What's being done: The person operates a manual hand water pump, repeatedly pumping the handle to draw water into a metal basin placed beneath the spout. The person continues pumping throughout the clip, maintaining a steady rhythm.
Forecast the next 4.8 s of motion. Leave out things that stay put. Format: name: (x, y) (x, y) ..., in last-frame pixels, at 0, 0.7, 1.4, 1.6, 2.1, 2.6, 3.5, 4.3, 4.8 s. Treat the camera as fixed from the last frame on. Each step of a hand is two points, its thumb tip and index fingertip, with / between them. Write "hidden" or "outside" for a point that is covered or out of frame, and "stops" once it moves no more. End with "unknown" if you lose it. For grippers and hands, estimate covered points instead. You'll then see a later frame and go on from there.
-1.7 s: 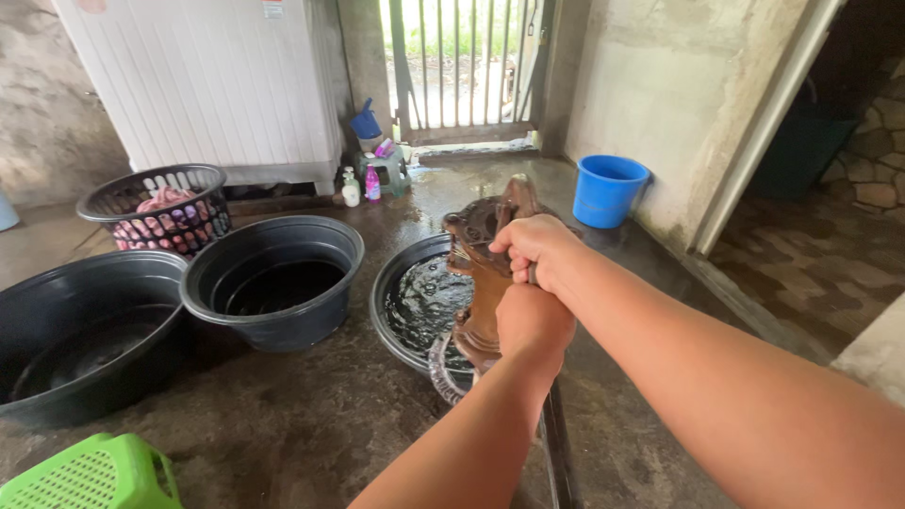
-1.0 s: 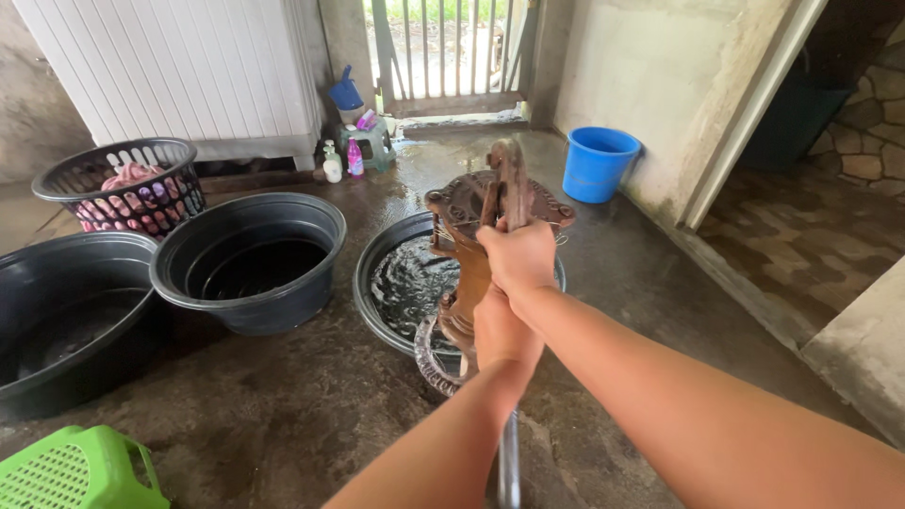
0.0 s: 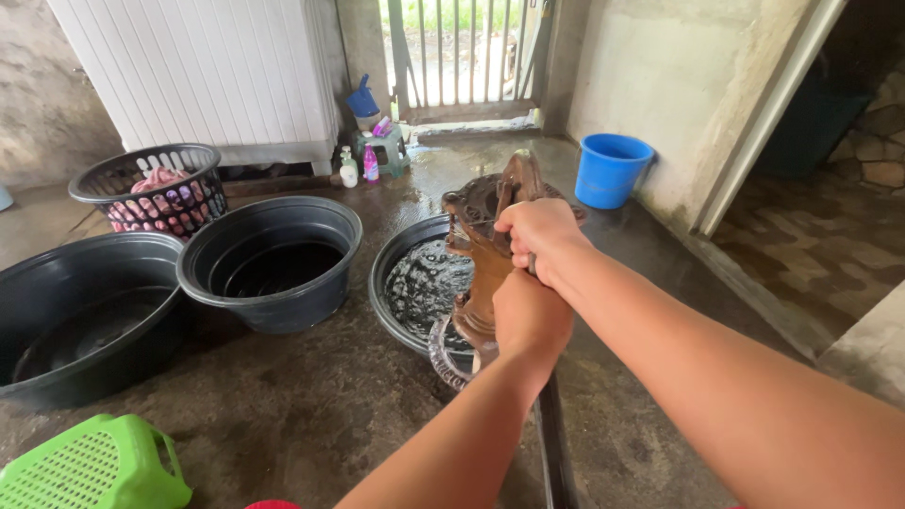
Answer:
long metal pump handle: (536, 280) (533, 296) (537, 286) (539, 291) (543, 299) (525, 301) (538, 293) (533, 293) (540, 294)
left hand: (563, 274)/(546, 289) (560, 290)/(540, 287) (573, 296)/(551, 302) (572, 296)/(549, 302) (572, 294)/(549, 288) (555, 290)/(537, 286) (576, 295)/(546, 287) (557, 304)/(544, 312) (577, 294)/(546, 300)
right hand: (501, 221)/(511, 223) (501, 238)/(522, 233) (497, 229)/(520, 233) (502, 232)/(521, 237) (507, 228)/(530, 243) (501, 245)/(510, 244) (506, 231)/(528, 242) (506, 244)/(518, 244) (508, 237)/(520, 239)

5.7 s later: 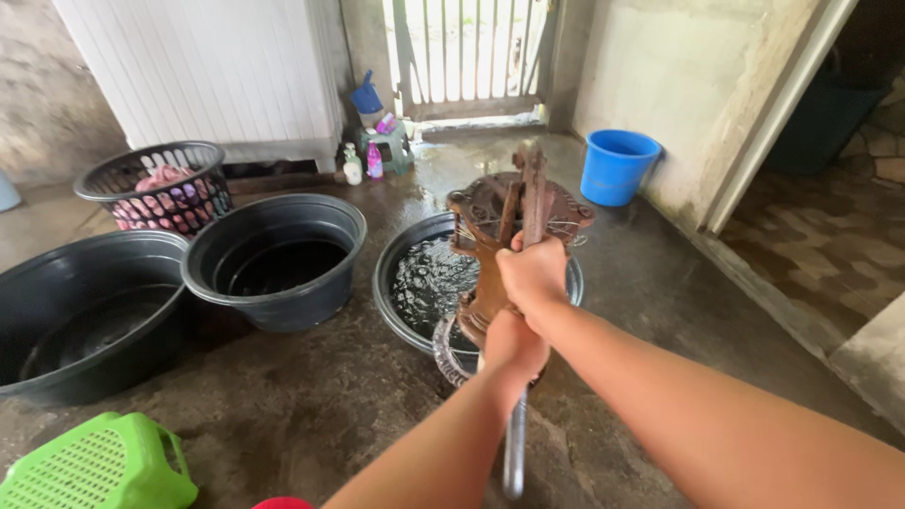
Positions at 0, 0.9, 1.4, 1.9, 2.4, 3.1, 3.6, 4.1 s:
long metal pump handle: (526, 314) (537, 309) (531, 312) (544, 295) (538, 307) (527, 320) (533, 302) (535, 315)
left hand: (546, 311)/(540, 318) (571, 306)/(544, 297) (560, 304)/(550, 300) (577, 322)/(573, 332) (568, 302)/(547, 295) (548, 321)/(529, 313) (552, 337)/(540, 330) (564, 323)/(544, 320)
right hand: (504, 252)/(514, 254) (505, 243)/(522, 248) (507, 253)/(518, 259) (502, 246)/(511, 249) (503, 227)/(519, 245) (508, 250)/(517, 254) (504, 240)/(510, 243) (502, 245)/(520, 250)

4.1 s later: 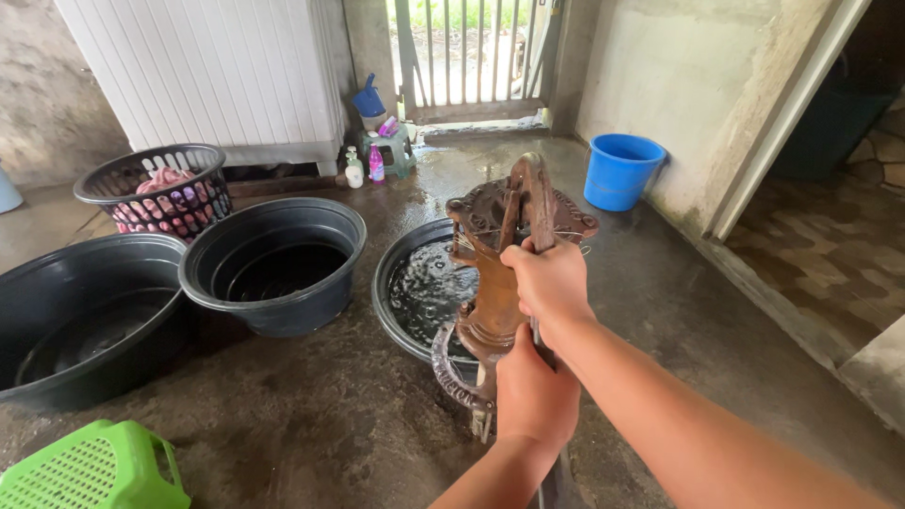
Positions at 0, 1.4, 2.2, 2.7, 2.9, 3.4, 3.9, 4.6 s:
left hand: (572, 342)/(551, 338) (553, 361)/(548, 345) (569, 378)/(559, 371) (566, 371)/(550, 356) (565, 368)/(552, 360) (545, 363)/(519, 338) (577, 395)/(556, 389) (562, 373)/(552, 364)

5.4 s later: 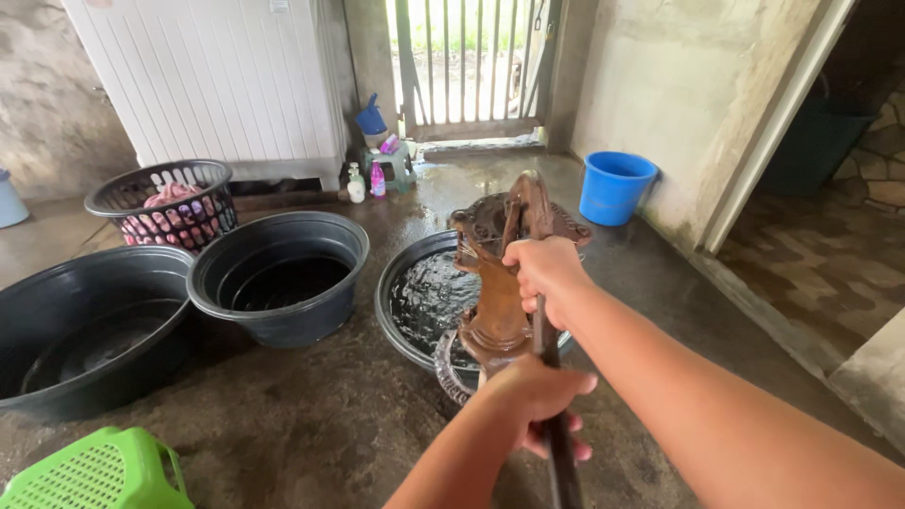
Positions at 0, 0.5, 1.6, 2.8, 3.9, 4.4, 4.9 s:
long metal pump handle: (543, 322) (541, 326) (541, 328) (536, 339) (543, 325) (541, 341) (538, 332)
left hand: (590, 383)/(563, 388) (569, 325)/(547, 326) (564, 370)/(556, 377) (546, 350)/(522, 325) (569, 345)/(556, 346) (563, 349)/(547, 340) (553, 362)/(536, 357)

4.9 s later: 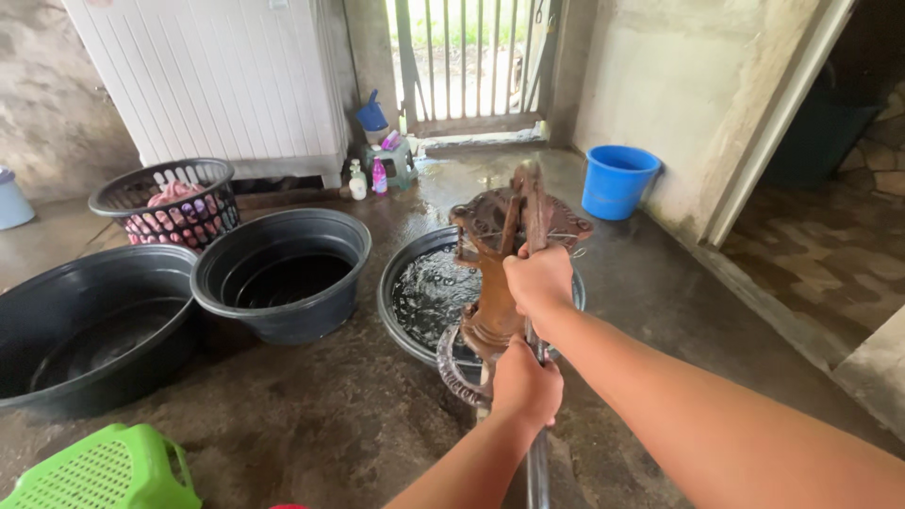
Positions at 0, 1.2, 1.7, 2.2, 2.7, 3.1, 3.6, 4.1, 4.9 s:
left hand: (550, 362)/(533, 357) (549, 357)/(523, 334) (560, 379)/(549, 378) (556, 355)/(545, 350) (547, 354)/(520, 332) (546, 360)/(526, 353) (561, 367)/(545, 357) (551, 357)/(534, 343) (560, 371)/(547, 371)
right hand: (512, 265)/(521, 266) (513, 270)/(523, 276) (506, 273)/(519, 272) (501, 261)/(517, 265) (506, 262)/(518, 270) (508, 269)/(516, 273) (505, 262)/(516, 266) (509, 265)/(519, 272) (495, 259)/(504, 263)

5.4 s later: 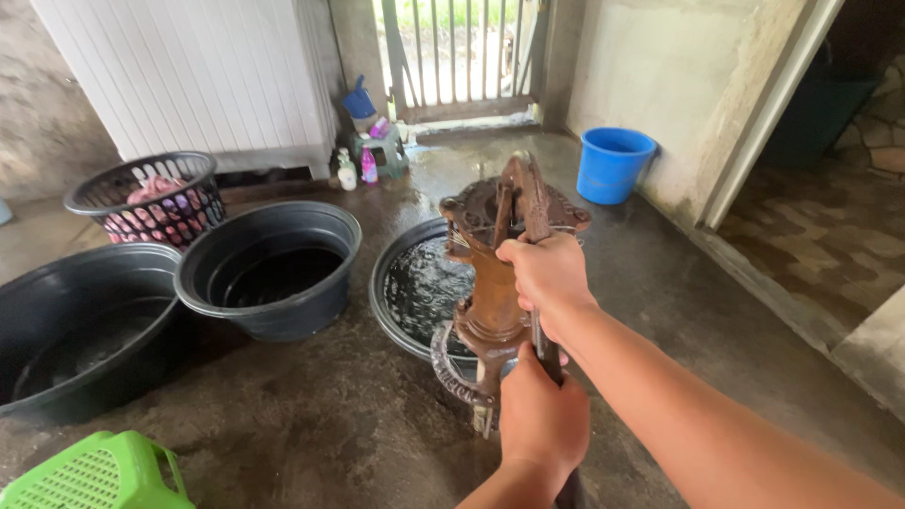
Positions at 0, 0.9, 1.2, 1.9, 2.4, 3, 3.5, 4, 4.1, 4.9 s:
long metal pump handle: (542, 325) (538, 319) (543, 319) (527, 338) (532, 329) (542, 321) (532, 335) stops
left hand: (563, 371)/(554, 357) (563, 381)/(551, 384) (569, 393)/(557, 376) (535, 376)/(510, 350) (553, 398)/(520, 381) (571, 383)/(551, 377) (543, 372)/(523, 358) (556, 396)/(519, 385) (574, 400)/(519, 382) (557, 381)/(536, 373)

